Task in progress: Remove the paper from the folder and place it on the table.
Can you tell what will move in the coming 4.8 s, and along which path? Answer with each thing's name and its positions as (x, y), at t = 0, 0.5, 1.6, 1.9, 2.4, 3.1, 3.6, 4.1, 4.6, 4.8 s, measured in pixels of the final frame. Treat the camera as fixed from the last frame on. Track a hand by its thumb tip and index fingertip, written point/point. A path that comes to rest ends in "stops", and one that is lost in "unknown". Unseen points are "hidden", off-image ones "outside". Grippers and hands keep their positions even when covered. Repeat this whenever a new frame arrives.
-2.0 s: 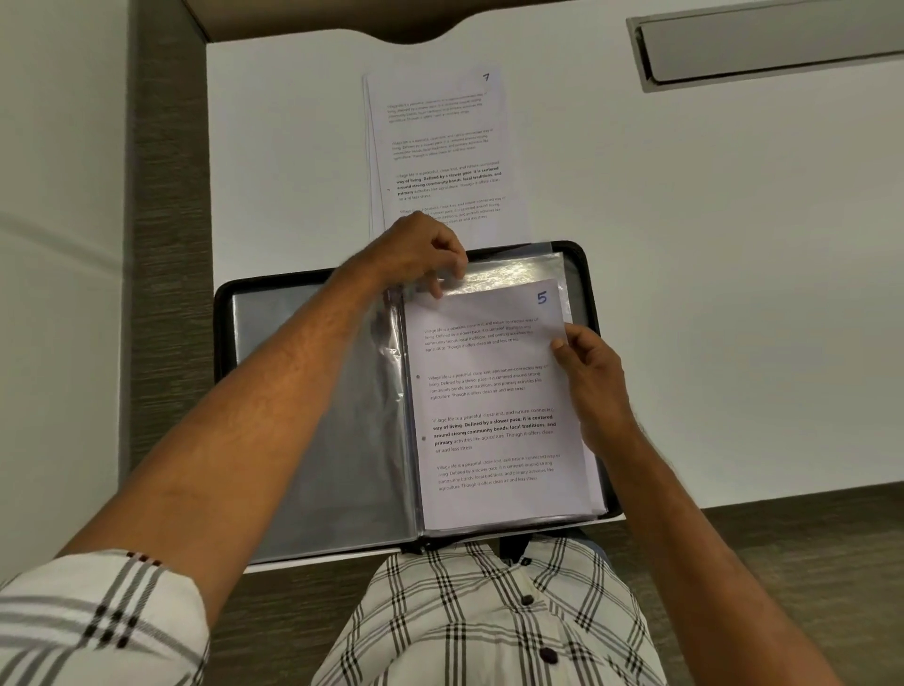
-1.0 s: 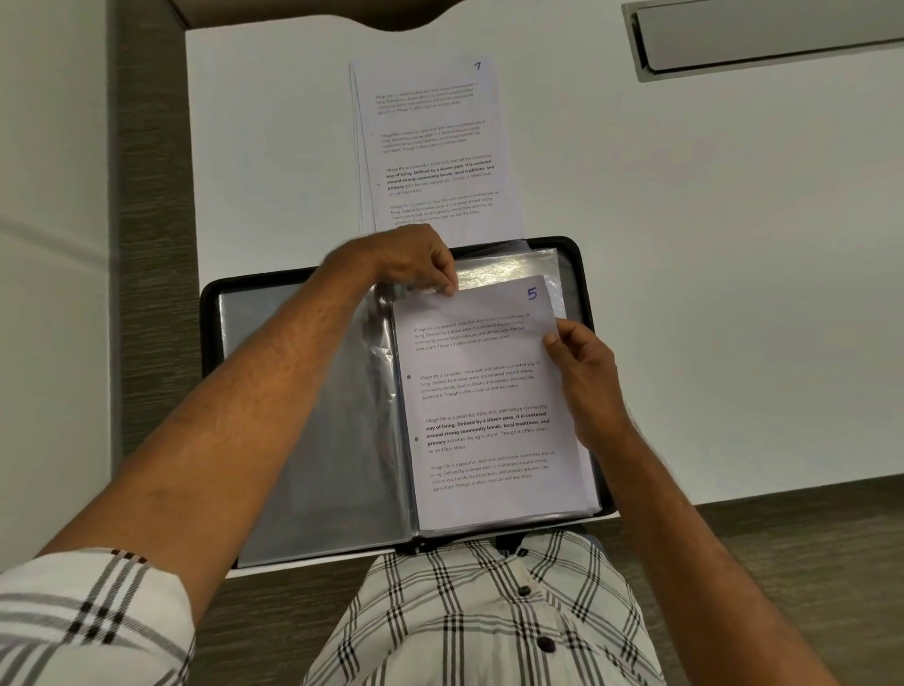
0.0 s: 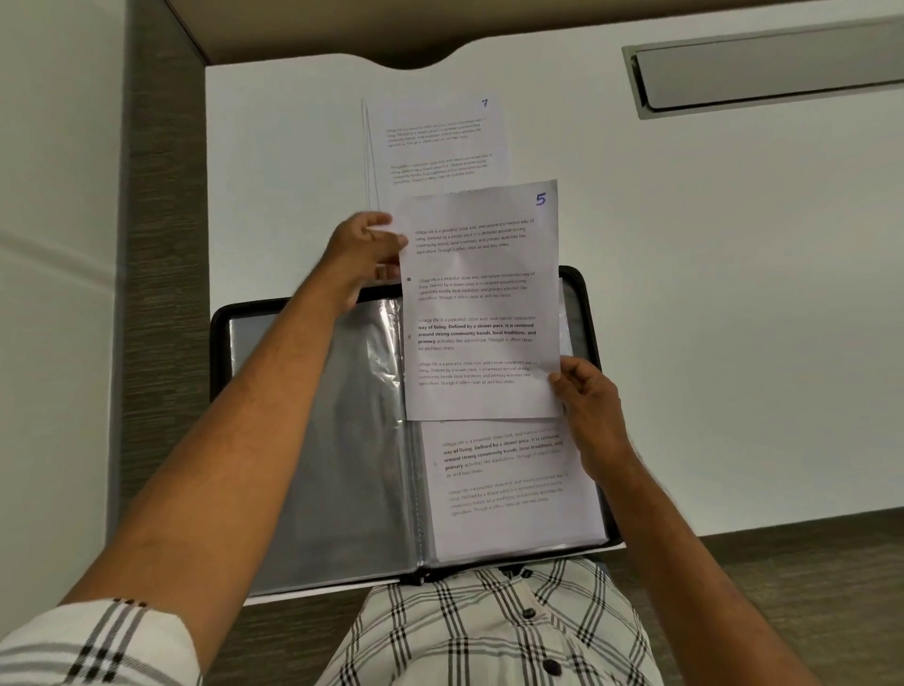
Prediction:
printed sheet numbered 5: (480, 307) (475, 262) (446, 181) stops
clear plastic sleeve: (494, 417) (494, 416) (497, 415) (479, 431) (329, 472) (331, 454) (329, 441) stops
left hand: (406, 241)/(396, 226) (400, 222)/(398, 231) (405, 288)/(398, 269) (415, 402)/(411, 376) (285, 411)/(332, 414) (358, 432)/(304, 388) (479, 403)/(456, 344) (474, 383)/(451, 331) (467, 304)/(468, 307) (475, 302)/(476, 298)
right hand: (556, 375)/(544, 365) (553, 377)/(546, 366) (551, 377)/(543, 376) (505, 412)/(484, 418) (319, 493)/(301, 482) (503, 406)/(510, 366) (530, 350)/(566, 292) (531, 345)/(529, 320) (560, 335)/(557, 299) (575, 334)/(575, 296)

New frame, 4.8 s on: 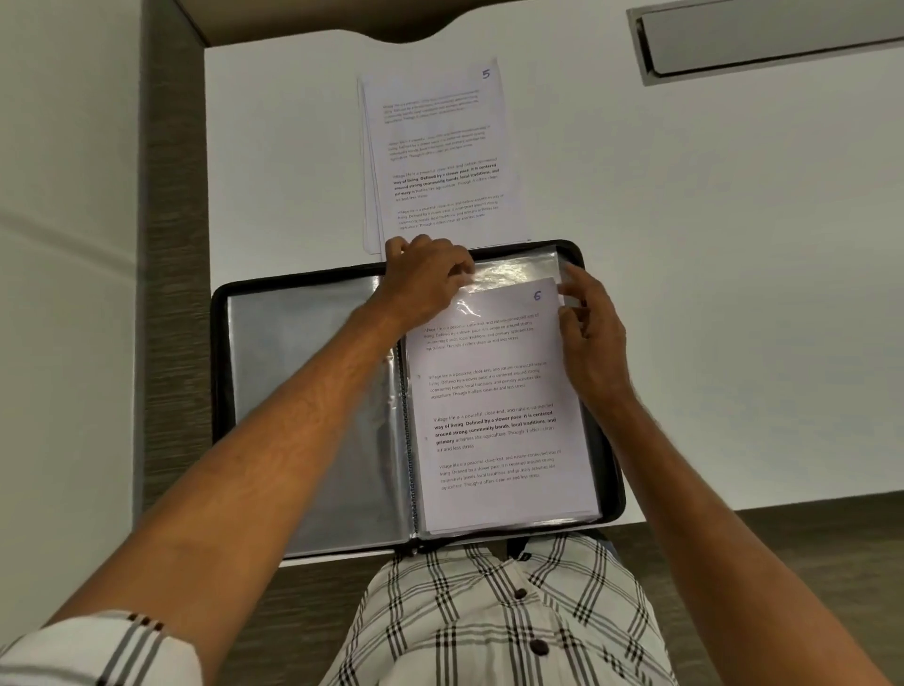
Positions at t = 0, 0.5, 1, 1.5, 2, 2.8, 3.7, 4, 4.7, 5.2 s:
printed sheet numbered 6: (497, 403) (497, 404) (497, 404) (481, 301) (468, 267) (460, 186) (431, 141) (433, 152) (425, 151) (425, 151)
clear plastic sleeve: (497, 392) (497, 390) (497, 392) (494, 393) (493, 390) (491, 393) (496, 395) (499, 396) (488, 398) (392, 422)
left hand: (468, 276)/(470, 272) (451, 250)/(457, 267) (475, 302)/(474, 296) (460, 193)/(456, 191) (415, 180)/(394, 148) (386, 159)/(391, 157) (384, 155)/(367, 169) (388, 162)/(356, 148) (395, 376)/(394, 351) (353, 385)/(362, 380)
right hand: (568, 307)/(569, 268) (563, 319)/(548, 311) (556, 318)/(543, 311) (547, 331)/(542, 322) (545, 334)/(537, 329) (542, 332)/(536, 325) (544, 331)/(535, 324) (543, 332)/(535, 325) (520, 374)/(510, 377) (426, 375)/(395, 380)

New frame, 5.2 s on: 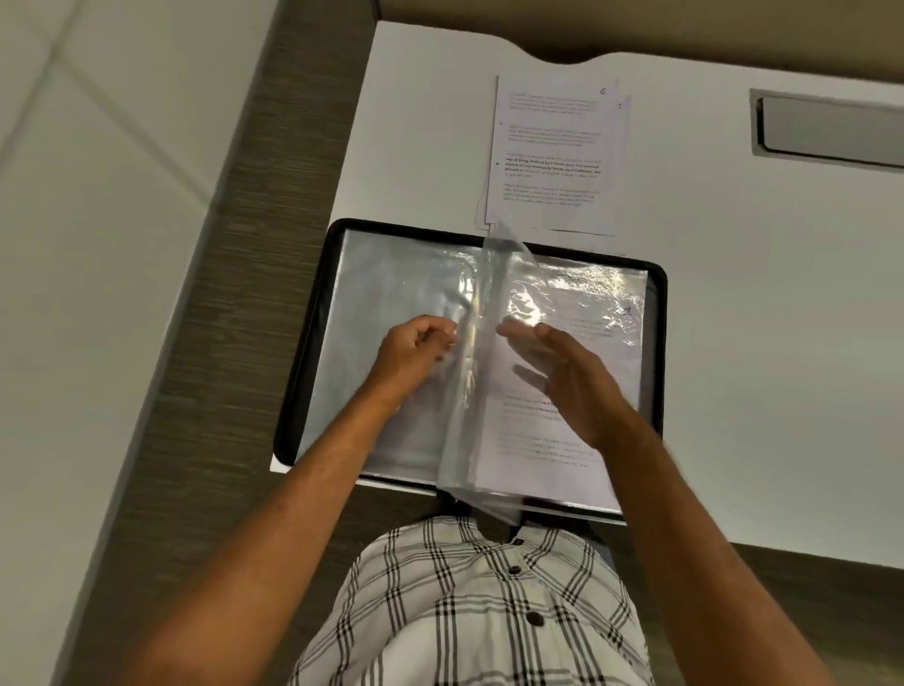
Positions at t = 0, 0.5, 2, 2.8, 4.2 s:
clear plastic sleeve: (483, 368) (404, 362) (409, 352) stops
left hand: (450, 330)/(457, 329) (355, 302)/(383, 322) (529, 378)/(521, 316) (529, 378)/(521, 317) (552, 264)/(550, 265)
right hand: (535, 330)/(500, 330) (410, 397)/(406, 371) (586, 379)/(631, 346) (604, 374)/(619, 349) (645, 347)/(631, 341)

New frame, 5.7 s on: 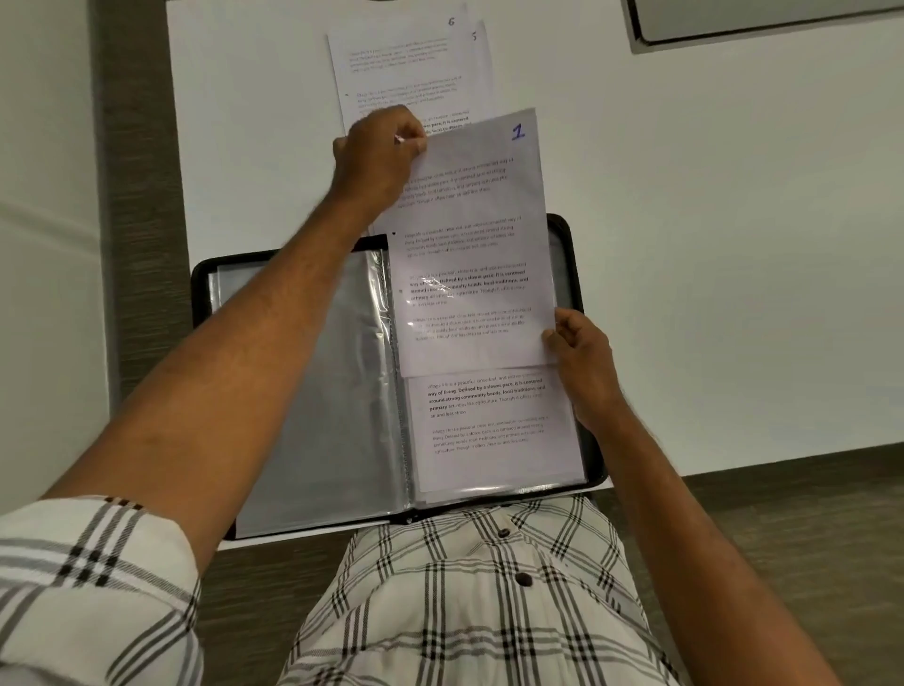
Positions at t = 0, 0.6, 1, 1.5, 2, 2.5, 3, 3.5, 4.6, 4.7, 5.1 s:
printed sheet numbered 1: (469, 255) (468, 243) (454, 181) (423, 109) (421, 118) stops
printed sheet numbered 10: (494, 427) (494, 427) (494, 427) (494, 427) (494, 427) (494, 427) (494, 427) (494, 427) (494, 427) (494, 427) (485, 380)
clear plastic sleeve: (483, 361) (481, 362) (482, 363) (481, 368) (483, 370) (478, 372) (337, 387) (302, 401) (316, 391) stops
left hand: (419, 138)/(421, 140) (394, 219)/(392, 222) (372, 155)/(371, 168) (352, 90)/(347, 102) (355, 117)/(337, 88) (385, 343)/(388, 319) (300, 352)/(326, 350) (222, 353)/(267, 367) (464, 382)/(417, 302) stops
right hand: (550, 334)/(539, 318) (553, 333)/(540, 321) (546, 328)/(540, 317) (547, 328)/(540, 317) (544, 326)/(538, 318) (507, 336)/(490, 342) (342, 382)/(311, 388) (317, 436)/(309, 417) (503, 355)/(553, 300) (505, 356)/(547, 301) (504, 353)/(519, 308)

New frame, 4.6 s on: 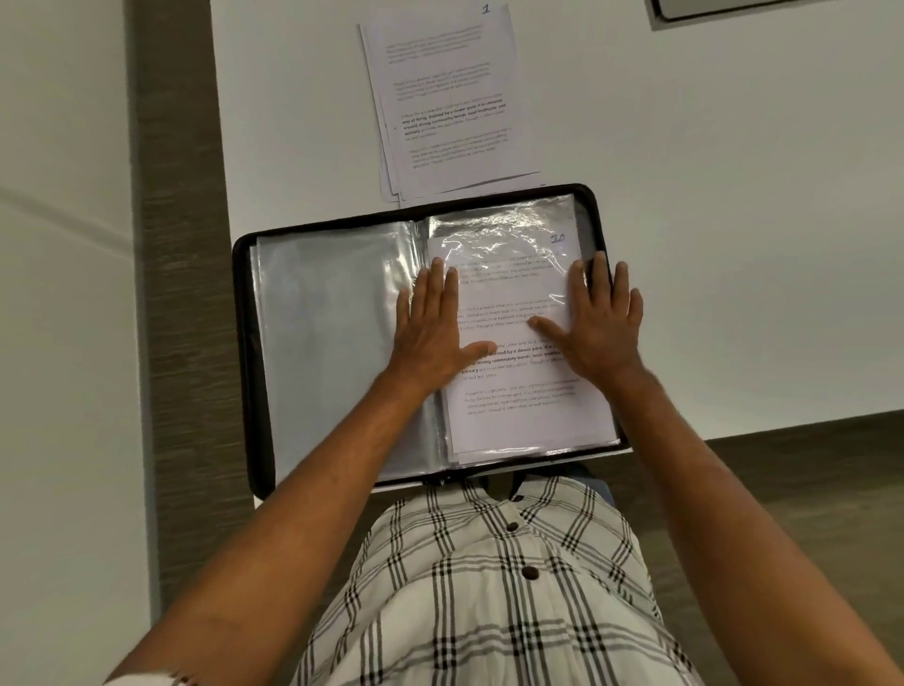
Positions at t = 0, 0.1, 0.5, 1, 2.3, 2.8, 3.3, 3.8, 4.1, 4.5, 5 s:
printed sheet numbered 10: (520, 342) (520, 342) (517, 340) (522, 335) (520, 330) (517, 330) (502, 199) (502, 210) (496, 176) (458, 101) (459, 106)
left hand: (495, 346)/(449, 268) (496, 345)/(447, 269) (495, 343)/(451, 269) (488, 237)/(468, 193) (486, 210)/(479, 220) (479, 237)/(483, 231) (461, 95)/(460, 95) (437, 191)/(434, 187) (426, 158)/(423, 168) (394, 92)/(393, 102) (406, 95)/(379, 79)
right hand: (533, 319)/(581, 266) (535, 319)/(575, 267) (534, 316)/(549, 272) (565, 280)/(565, 280) (575, 284)/(568, 282) (574, 282)/(565, 282) (573, 292)/(565, 286) stops

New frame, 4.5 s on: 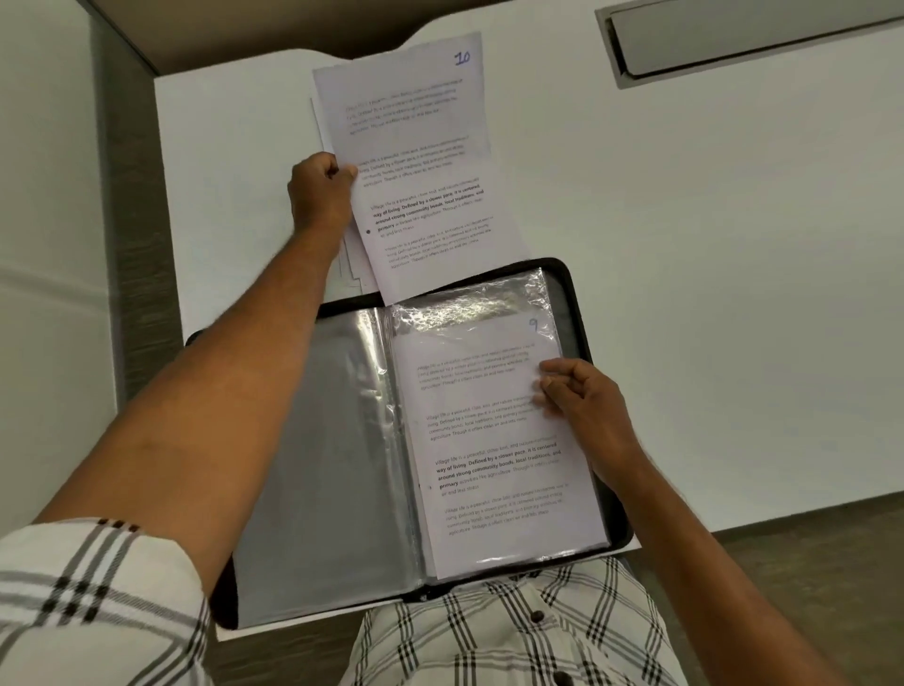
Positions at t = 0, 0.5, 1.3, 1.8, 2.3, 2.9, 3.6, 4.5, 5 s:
clear plastic sleeve: (489, 427) (491, 423) (476, 446) (303, 494) (317, 462) stops
left hand: (348, 173)/(346, 184) (363, 171)/(334, 156) (393, 428)/(391, 406) (219, 446)/(300, 429) (259, 471)/(236, 463) (445, 436)/(421, 375) (453, 431)/(425, 374) (436, 310)/(435, 310) (440, 299)/(431, 322)
right hand: (550, 383)/(543, 371) (547, 381)/(543, 370) (485, 431)/(454, 431) (300, 557)/(291, 512) (378, 498)/(375, 465) (512, 433)/(565, 383) (557, 405)/(560, 425) (557, 395)/(555, 373) (553, 370)/(541, 374)

